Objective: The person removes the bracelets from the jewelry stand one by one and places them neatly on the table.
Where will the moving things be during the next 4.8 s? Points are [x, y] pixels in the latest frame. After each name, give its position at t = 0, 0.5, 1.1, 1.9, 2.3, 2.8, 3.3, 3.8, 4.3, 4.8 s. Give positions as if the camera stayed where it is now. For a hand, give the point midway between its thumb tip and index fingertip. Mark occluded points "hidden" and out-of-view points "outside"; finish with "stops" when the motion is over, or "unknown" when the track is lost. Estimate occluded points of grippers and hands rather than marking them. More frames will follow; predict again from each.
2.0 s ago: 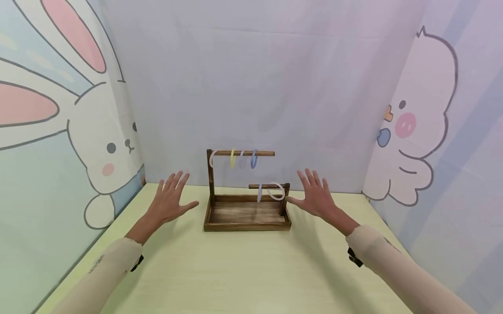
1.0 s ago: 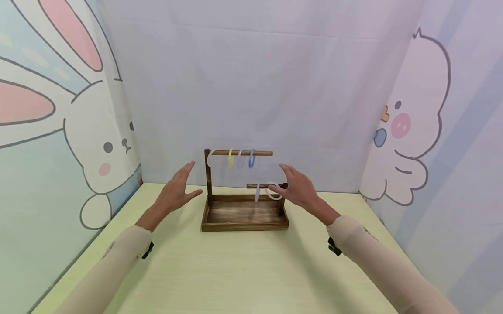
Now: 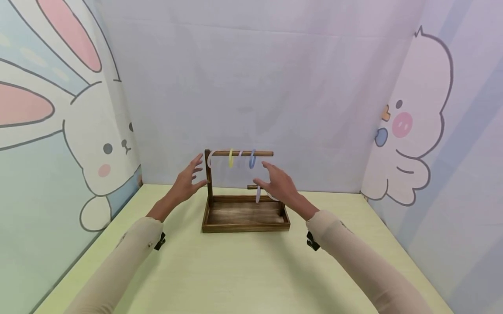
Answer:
blue bangle: [252, 160] [252, 160] [252, 160] [253, 159] [254, 159] [255, 160] [257, 160] [262, 159] [270, 160] [276, 160]
left hand: [202, 169] [204, 163] [207, 160] stops
right hand: [258, 171] [255, 168] [249, 166] [248, 165] [250, 165] [257, 163] [262, 162] [268, 161] [276, 159] [284, 159]

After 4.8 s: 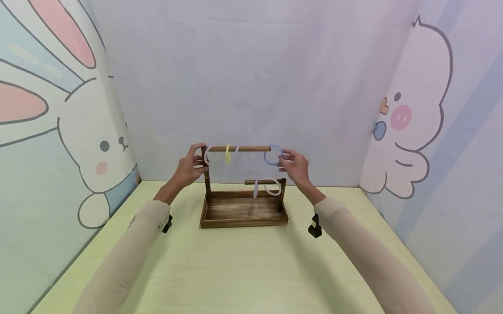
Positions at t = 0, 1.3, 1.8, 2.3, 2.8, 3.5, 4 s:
blue bangle: [273, 155] [269, 168] [256, 171] [248, 178] [240, 183] [228, 203] [222, 215]
right hand: [281, 154] [278, 167] [265, 169] [257, 176] [249, 180] [236, 201] [229, 213]

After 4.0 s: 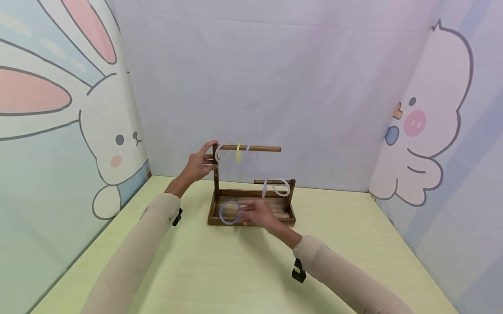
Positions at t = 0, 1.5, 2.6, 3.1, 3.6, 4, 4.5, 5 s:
blue bangle: [230, 213] [217, 233] stops
right hand: [238, 211] [225, 230] [225, 232] [225, 232] [225, 233] [228, 225] [235, 210] [242, 196]

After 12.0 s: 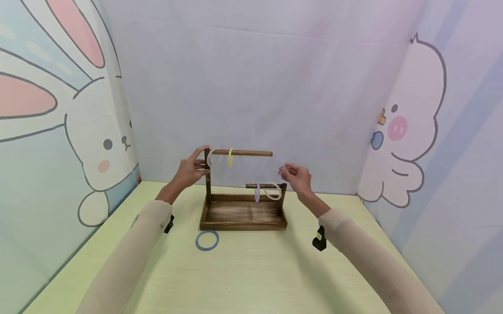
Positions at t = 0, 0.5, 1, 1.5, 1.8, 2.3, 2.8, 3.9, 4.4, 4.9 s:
pale lavender bangle: [276, 167] [267, 174] [255, 182] [244, 194] [238, 201] [231, 217] [229, 230] [228, 239] stops
right hand: [284, 167] [274, 172] [264, 179] [252, 192] [246, 200] [239, 217] [238, 229] [239, 235] stops

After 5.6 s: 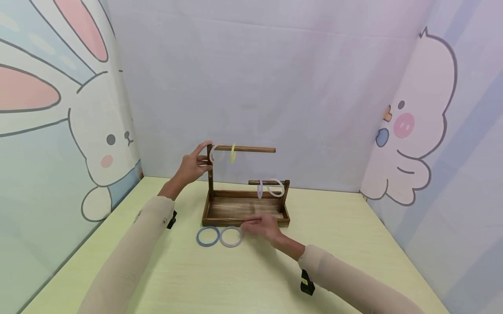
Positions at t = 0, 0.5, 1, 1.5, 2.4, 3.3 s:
right hand: [243, 227] [242, 211] [238, 202] [239, 186] [239, 170] [235, 160]

